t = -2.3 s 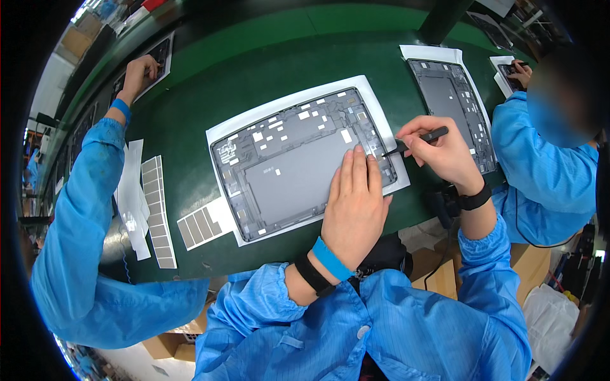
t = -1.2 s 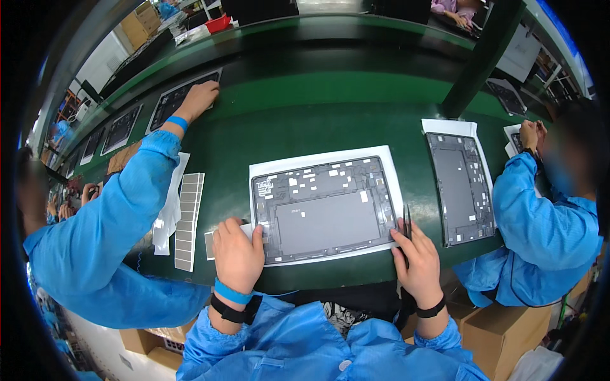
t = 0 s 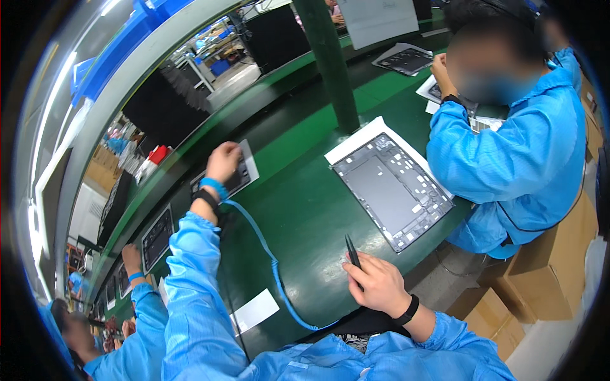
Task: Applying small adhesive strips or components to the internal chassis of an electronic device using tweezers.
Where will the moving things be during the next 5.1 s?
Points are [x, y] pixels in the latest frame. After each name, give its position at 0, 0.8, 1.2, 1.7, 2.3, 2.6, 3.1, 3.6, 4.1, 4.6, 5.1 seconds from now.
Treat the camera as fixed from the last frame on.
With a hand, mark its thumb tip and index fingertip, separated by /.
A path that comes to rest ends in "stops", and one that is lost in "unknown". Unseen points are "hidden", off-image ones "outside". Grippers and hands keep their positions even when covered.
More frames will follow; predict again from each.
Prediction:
black tweezers: [354, 255] [406, 240] [389, 246] [368, 255] [256, 310] [259, 303] [278, 275] [276, 272] [266, 300] [262, 314] [300, 300]
gray tablet chassis on white liner: [391, 189] [390, 183] [316, 239] [317, 265] [302, 275] stops
short sheet of gray adhesive strips: [250, 313] [250, 313] [250, 313] [244, 319] [249, 320] [249, 320] [239, 325] [238, 325] [243, 324] [250, 321] [245, 323]
left hand: [242, 152]/[240, 148] [329, 166]/[325, 184] [255, 260]/[271, 278] [270, 336]/[250, 322] [283, 336]/[262, 319] [283, 335]/[261, 319] [276, 313]/[259, 300] [277, 308]/[257, 293] [285, 340]/[254, 319] [291, 338]/[264, 320] [289, 331]/[272, 315]
right hand: [353, 277]/[347, 264] [398, 249]/[396, 227] [390, 257]/[371, 243] [373, 274]/[355, 253] [249, 312]/[253, 311] [253, 302]/[250, 299] [271, 273]/[268, 265] [269, 271]/[267, 265] [260, 297]/[264, 300] [254, 318]/[251, 313] [295, 299]/[290, 293]

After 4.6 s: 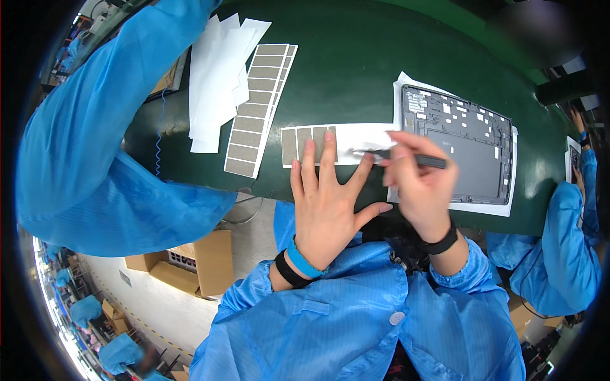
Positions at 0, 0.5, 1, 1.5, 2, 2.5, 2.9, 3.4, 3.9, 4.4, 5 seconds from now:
black tweezers: [405, 158] [447, 176] [454, 171] [371, 154] [375, 156] [529, 189] [522, 188] [521, 188] [520, 189] [520, 188] [524, 187]
left hand: [381, 206]/[368, 159] [392, 196]/[392, 163] [413, 216]/[400, 168] [375, 204]/[358, 159] [375, 202]/[359, 159] [430, 207]/[427, 168] [483, 218]/[495, 185] [482, 219]/[492, 185] [484, 216]/[494, 180] [484, 215]/[494, 180] [489, 215]/[494, 176]
right hand: [386, 153]/[377, 142] [444, 169]/[436, 157] [451, 164]/[445, 154] [362, 147]/[361, 154] [362, 154]/[356, 148] [531, 181]/[525, 172] [519, 184]/[514, 175] [518, 184]/[515, 176] [516, 187]/[515, 178] [517, 187]/[515, 178] [522, 183]/[519, 177]

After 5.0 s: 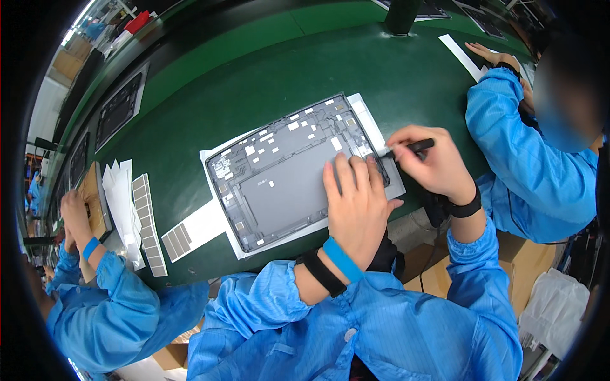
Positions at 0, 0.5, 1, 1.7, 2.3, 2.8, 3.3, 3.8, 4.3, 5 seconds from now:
black tweezers: [408, 149] [393, 165] [408, 167] [403, 172] [396, 169] [402, 158] [385, 167] [392, 159] [224, 186] [221, 207]
gray tablet chassis on white liner: [295, 173] [292, 173] [298, 85] [202, 42] stops
gray tablet chassis on white liner: [415, 8] [415, 8] [415, 8] [415, 8] outside outside [271, 161] [302, 147] [278, 161] [278, 161]
short sheet of gray adhesive strips: [193, 231] [193, 231] [193, 231] [193, 231] [193, 231] [193, 231] [193, 231] [197, 233] [197, 221] [204, 219]
left hand: [391, 201]/[367, 161] [226, 210]/[215, 216] [218, 83]/[218, 86] [267, 2]/[249, 6] [346, 4]/[339, 6] outside/[206, 7] [209, 175]/[212, 176] [248, 254]/[223, 227] [244, 245]/[220, 217] [243, 251]/[221, 225]
right hand: [401, 147]/[395, 142] [384, 187]/[380, 170] [397, 180]/[394, 167] [395, 192]/[395, 175] [388, 194]/[389, 173] [389, 187]/[391, 159] [374, 177]/[370, 151] [390, 168]/[385, 141] [223, 180]/[216, 182] [212, 209]/[214, 205]

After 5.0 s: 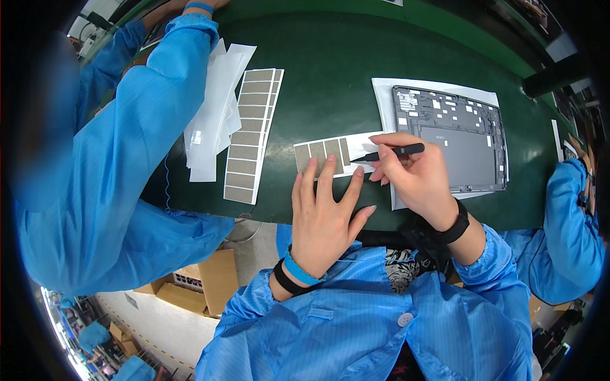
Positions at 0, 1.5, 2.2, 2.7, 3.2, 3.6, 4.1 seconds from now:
black tweezers: [388, 153] [436, 123] [382, 147] [451, 151] [442, 163] [442, 162] [383, 137]
left hand: [368, 209]/[361, 172] [411, 156]/[396, 117] [381, 218]/[361, 165] [381, 211]/[356, 165] [398, 195]/[386, 162] [412, 201]/[398, 162] [370, 207]/[353, 166]
right hand: [379, 151]/[372, 147] [436, 115]/[426, 113] [375, 145]/[369, 143] [450, 142]/[439, 132] [438, 157]/[430, 152] [440, 155]/[432, 151] [380, 134]/[374, 137]

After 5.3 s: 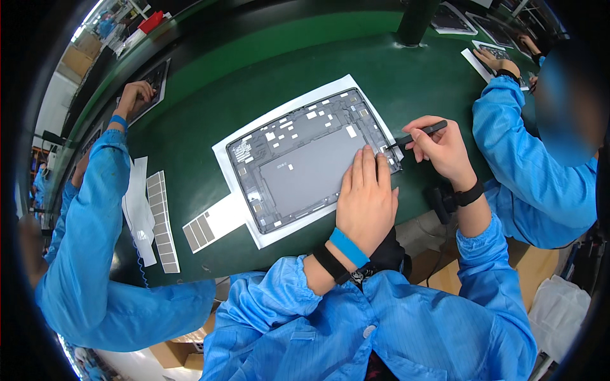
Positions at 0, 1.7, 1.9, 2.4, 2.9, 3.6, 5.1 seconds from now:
black tweezers: [417, 134] [413, 132] [413, 133] [418, 133] [417, 136] [411, 145] [424, 165]
gray tablet chassis on white liner: [313, 160] [313, 160] [313, 160] [313, 160] [313, 160] [306, 157] [212, 59]
left hand: [392, 189]/[381, 156] [391, 187]/[380, 152] [391, 187]/[379, 153] [393, 187]/[380, 152] [396, 185]/[384, 147] [237, 199]/[224, 200] [216, 24]/[208, 24]
right hand: [412, 130]/[405, 130] [409, 128]/[403, 131] [408, 129]/[401, 130] [412, 130]/[405, 130] [410, 136]/[404, 135] [401, 166]/[399, 145] [415, 174]/[415, 164]

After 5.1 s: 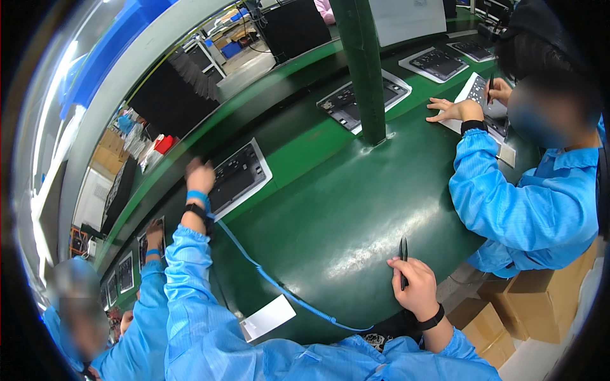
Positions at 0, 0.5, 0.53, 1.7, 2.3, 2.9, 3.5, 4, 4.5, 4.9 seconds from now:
black tweezers: [403, 262] [398, 265] [396, 265] [369, 268] [423, 261] [257, 316] [283, 289] [276, 296] stops
gray tablet chassis on white liner: [362, 100] [353, 100] [348, 100] [279, 317] [294, 298] stops
short sheet of gray adhesive strips: [267, 318] hidden hidden hidden [240, 338] [240, 341] [232, 343] stops
left hand: [208, 161]/[203, 160] [320, 114]/[319, 117] [310, 111]/[308, 114] [235, 326]/[231, 315] [285, 345]/[261, 327] [292, 346]/[269, 329] [280, 333]/[263, 322] [274, 327]/[260, 317] [274, 328]/[261, 319] [271, 321]/[252, 306]
right hand: [397, 271]/[393, 265] [392, 277]/[388, 265] [390, 277]/[386, 266] [355, 281]/[356, 262] [417, 252]/[415, 235] [249, 316]/[254, 315] [277, 285]/[275, 281] [269, 293]/[270, 293] stops

